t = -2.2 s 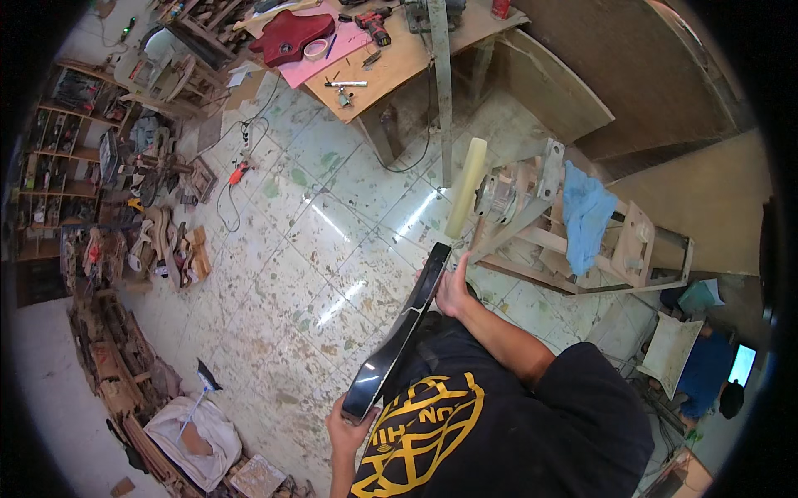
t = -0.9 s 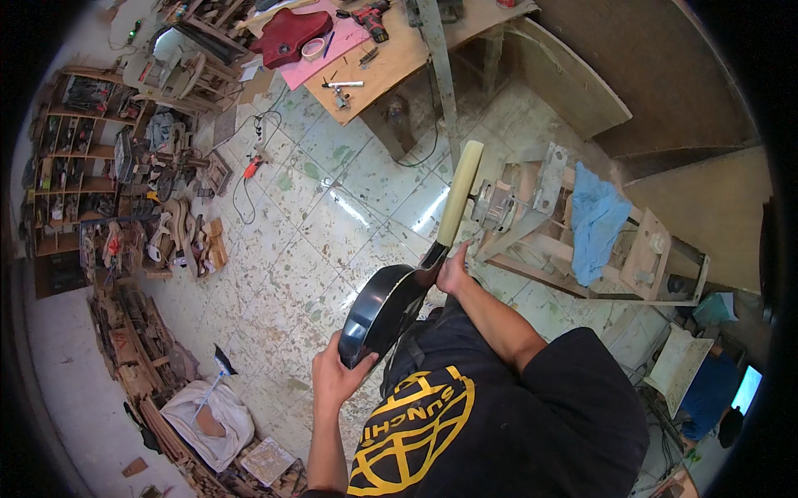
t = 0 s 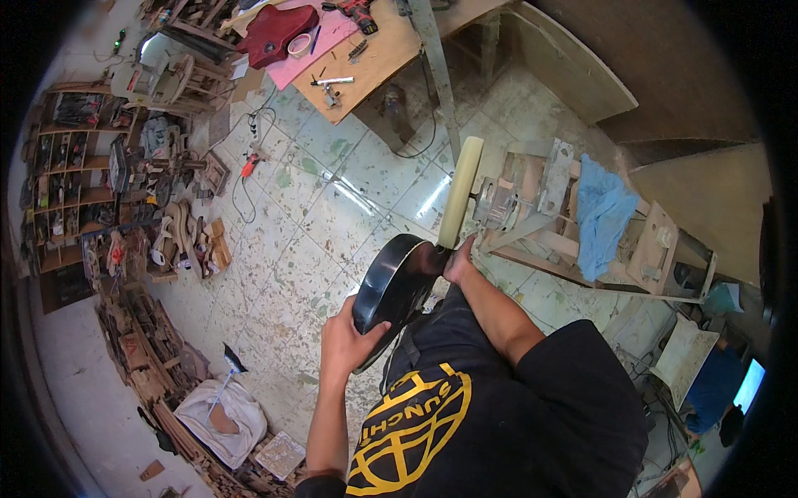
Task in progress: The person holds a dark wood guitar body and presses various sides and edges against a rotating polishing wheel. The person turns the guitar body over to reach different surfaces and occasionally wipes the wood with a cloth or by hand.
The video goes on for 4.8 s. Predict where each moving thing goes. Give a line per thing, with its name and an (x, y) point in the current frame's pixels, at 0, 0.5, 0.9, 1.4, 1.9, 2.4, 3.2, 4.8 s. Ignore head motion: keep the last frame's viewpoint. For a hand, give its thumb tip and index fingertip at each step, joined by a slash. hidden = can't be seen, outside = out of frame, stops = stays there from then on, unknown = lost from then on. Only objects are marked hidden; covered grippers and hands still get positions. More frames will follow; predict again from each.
dark glossy guitar body: (397, 286) (404, 287) (390, 312) (375, 338) (376, 340) (379, 329) (392, 292) (397, 269)
left hand: (386, 325)/(365, 305) (390, 327)/(370, 307) (369, 357)/(349, 339) (347, 398)/(328, 382) (348, 402)/(329, 388) (352, 390)/(332, 370) (371, 338)/(352, 314) (377, 307)/(356, 286)
right hand: (471, 233)/(439, 247) (480, 236)/(453, 252) (477, 240)/(441, 246) (466, 248)/(422, 251) (462, 245)/(420, 250) (468, 244)/(425, 252) (470, 233)/(433, 243) (479, 227)/(445, 232)

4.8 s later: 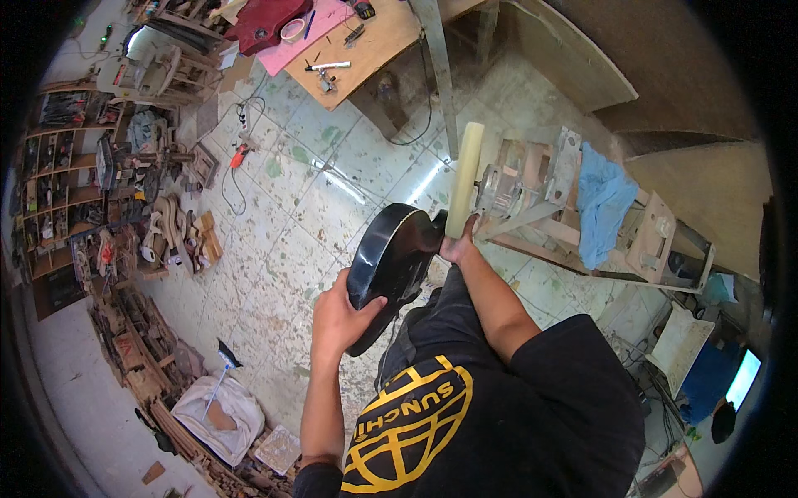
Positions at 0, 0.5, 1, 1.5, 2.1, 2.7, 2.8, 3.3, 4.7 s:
dark glossy guitar body: (395, 261) (397, 283) (379, 324) (341, 361) (430, 340) (447, 348) (447, 355) (434, 335) (400, 265)
left hand: (380, 302)/(357, 281) (376, 335)/(355, 311) (355, 387)/(334, 368) (307, 404)/(281, 376) (351, 298)/(365, 268) (410, 258)/(428, 263) (426, 259)/(443, 269) (440, 243)/(453, 261) (357, 249)/(351, 244)
right hand: (475, 215)/(440, 222) (482, 228)/(439, 234) (472, 236)/(422, 240) (427, 306)/(410, 254) (513, 395)/(532, 344) (492, 446)/(510, 412) (476, 458)/(495, 428) (437, 442)/(454, 421) (504, 256)/(484, 255)

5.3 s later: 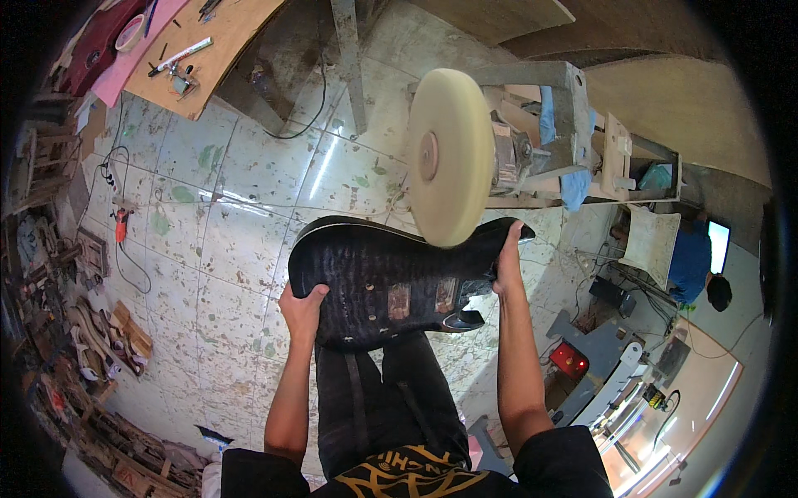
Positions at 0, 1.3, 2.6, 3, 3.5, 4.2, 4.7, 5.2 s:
dark glossy guitar body: (391, 284) (431, 294) (440, 307) (439, 308) (444, 306) (449, 304) (451, 304) (442, 307)
left hand: (328, 284)/(309, 279) (378, 288)/(355, 277) (399, 292)/(375, 280) (411, 293)/(379, 280) (426, 290)/(386, 276) (442, 285)/(399, 269) (447, 286)/(402, 266) (423, 295)/(384, 283)
right hand: (519, 221)/(482, 224) (554, 251)/(521, 248) (557, 301)/(525, 293) (550, 312)/(520, 301) (547, 321)/(518, 311) (550, 323)/(520, 309) (551, 325)/(521, 309) (551, 316)/(523, 305)

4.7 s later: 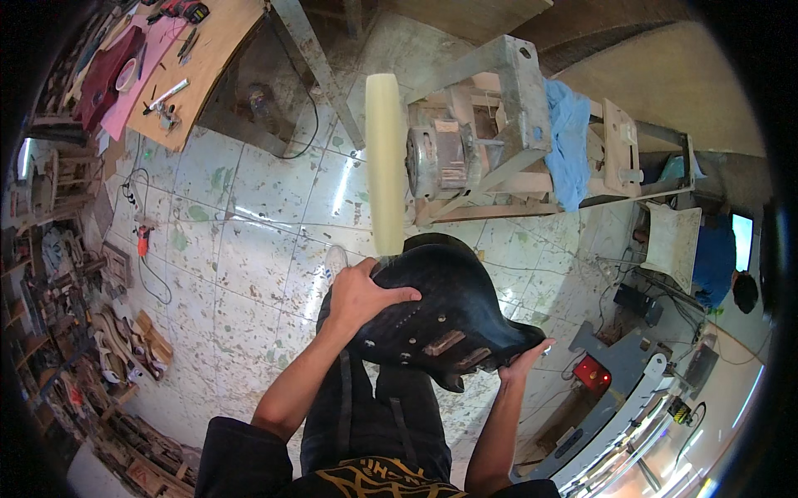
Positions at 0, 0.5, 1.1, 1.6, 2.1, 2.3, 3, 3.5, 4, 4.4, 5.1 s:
dark glossy guitar body: (434, 316) (425, 320) (415, 318) (396, 310) (377, 293) (368, 285) (325, 277) (332, 277) (372, 286) (394, 306) (425, 318)
left hand: (416, 297)/(376, 277) (394, 306)/(359, 295) (371, 304)/(346, 296) (348, 297)/(330, 285) (324, 285)/(307, 274) (314, 279)/(297, 269) (279, 277)/(266, 262) (284, 274)/(271, 263) (318, 280)/(301, 270) (346, 294)/(325, 285) (385, 302)/(359, 288)
right hand: (553, 339)/(520, 323) (552, 329)/(521, 318) (548, 309)/(517, 300) (539, 294)/(507, 287) (528, 273)/(493, 266) (522, 265)/(486, 259) unknown

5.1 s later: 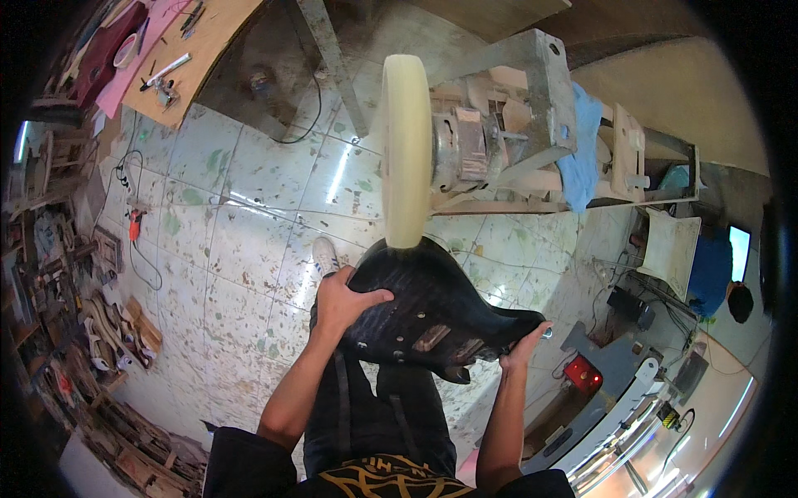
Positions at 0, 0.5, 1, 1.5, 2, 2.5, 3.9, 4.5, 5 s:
dark glossy guitar body: (426, 314) (456, 324) (409, 356) (378, 353) (385, 335) (387, 329) (387, 300) (379, 306) (384, 310)
left hand: (388, 296)/(359, 280) (424, 344)/(397, 292) (359, 446)/(348, 400) (358, 427)/(336, 383) (386, 412)/(355, 369) (394, 394)/(370, 387) (424, 305)/(392, 297) (408, 369)/(373, 342) (414, 374)/(371, 357)
right hand: (550, 323)/(518, 309) (559, 356)/(531, 337) (501, 312)/(462, 306) (443, 263)/(402, 270) (416, 247)/(398, 253) (409, 245)/(394, 249) (393, 250)/(381, 253) stops

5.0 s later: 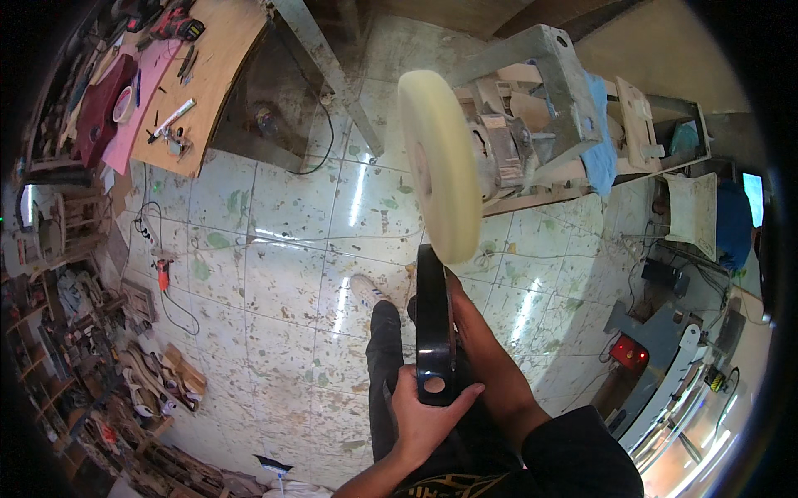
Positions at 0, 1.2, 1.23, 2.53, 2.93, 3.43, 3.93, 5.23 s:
dark glossy guitar body: (435, 326) (446, 355) (446, 354) outside (244, 463) (230, 472) (253, 495) (501, 367)
left hand: (479, 385)/(434, 375) (486, 434)/(440, 401) (484, 429)/(437, 395) outside/(251, 496) outside/(240, 472) outside/(212, 481) outside (358, 329)/(410, 324)
right hand: (434, 260)/(420, 267) (443, 268)/(431, 279) (443, 267)/(430, 278) unknown

